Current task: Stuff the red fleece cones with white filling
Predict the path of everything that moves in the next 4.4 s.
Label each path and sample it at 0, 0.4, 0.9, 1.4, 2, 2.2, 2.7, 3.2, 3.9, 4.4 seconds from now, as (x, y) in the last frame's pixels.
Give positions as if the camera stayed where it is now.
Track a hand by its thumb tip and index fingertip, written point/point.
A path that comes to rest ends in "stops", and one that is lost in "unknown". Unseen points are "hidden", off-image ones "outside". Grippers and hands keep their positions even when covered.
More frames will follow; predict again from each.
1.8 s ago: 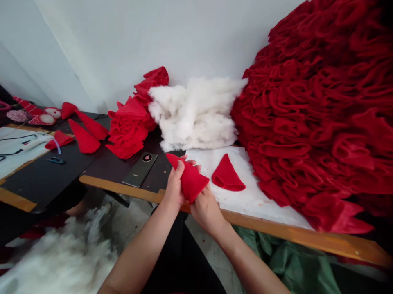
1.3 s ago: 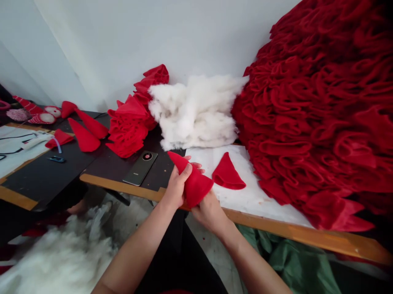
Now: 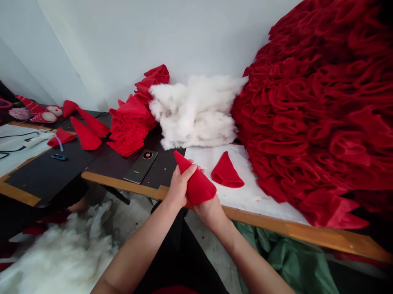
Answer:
red fleece cone: (197, 183) (194, 176) (193, 175) (195, 179) (195, 176) (195, 177) (198, 177) (194, 177) (190, 176) (187, 172)
left hand: (196, 164)/(191, 162) (185, 159)/(183, 159) (182, 166)/(184, 152) (185, 164)/(190, 160) (184, 160)/(184, 160) (183, 160)/(185, 162) (190, 165)/(188, 162) (191, 163)/(184, 163) (183, 160)/(187, 164) (181, 163)/(193, 163)
right hand: (194, 189)/(187, 175) (202, 194)/(194, 184) (198, 188)/(195, 177) (201, 189)/(199, 177) (204, 192)/(208, 182) (204, 190)/(199, 186) (198, 187)/(205, 173) (201, 189)/(199, 190) (196, 190)/(192, 195) (195, 191)/(197, 176)

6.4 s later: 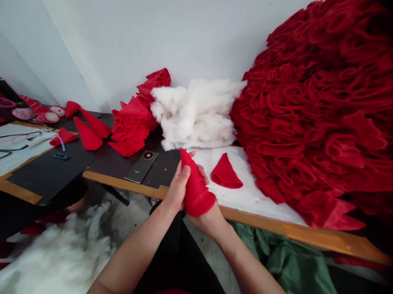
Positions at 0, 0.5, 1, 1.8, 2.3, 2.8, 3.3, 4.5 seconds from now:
red fleece cone: (196, 188) (196, 185) (189, 175) (205, 182) (195, 177) (194, 175) (200, 180) (194, 176)
left hand: (189, 163)/(193, 153) (202, 170)/(203, 167) (184, 151)/(186, 158) (204, 166)/(204, 168) (185, 158)/(187, 162) (196, 174)/(187, 159) (200, 173)/(196, 167) (185, 161)/(191, 163)

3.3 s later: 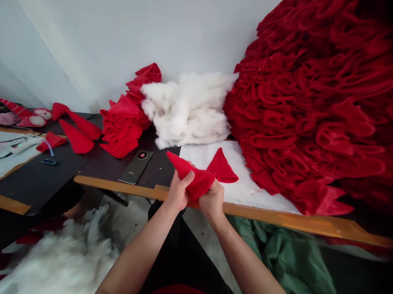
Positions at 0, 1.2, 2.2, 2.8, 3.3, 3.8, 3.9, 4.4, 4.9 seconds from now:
red fleece cone: (195, 178) (188, 174) (175, 163) (170, 156) (163, 154) (182, 142) (184, 139) (183, 142) (180, 151)
tuft of white filling: hidden hidden hidden hidden hidden (193, 135) (197, 135) (231, 143) (187, 158)
left hand: (193, 171)/(190, 165) (178, 160)/(185, 160) (165, 152)/(179, 154) (160, 147)/(174, 147) (154, 146)/(162, 142) (178, 130)/(186, 131) (181, 128)/(188, 128) (174, 128)/(179, 131) (176, 142)/(182, 143)
right hand: (199, 182)/(194, 180) (194, 181)/(187, 172) (188, 169)/(180, 163) (182, 166)/(176, 164) (177, 131)/(167, 128) (194, 142)/(187, 141) (195, 143)/(192, 140) (230, 146)/(228, 141) (187, 165)/(180, 153)

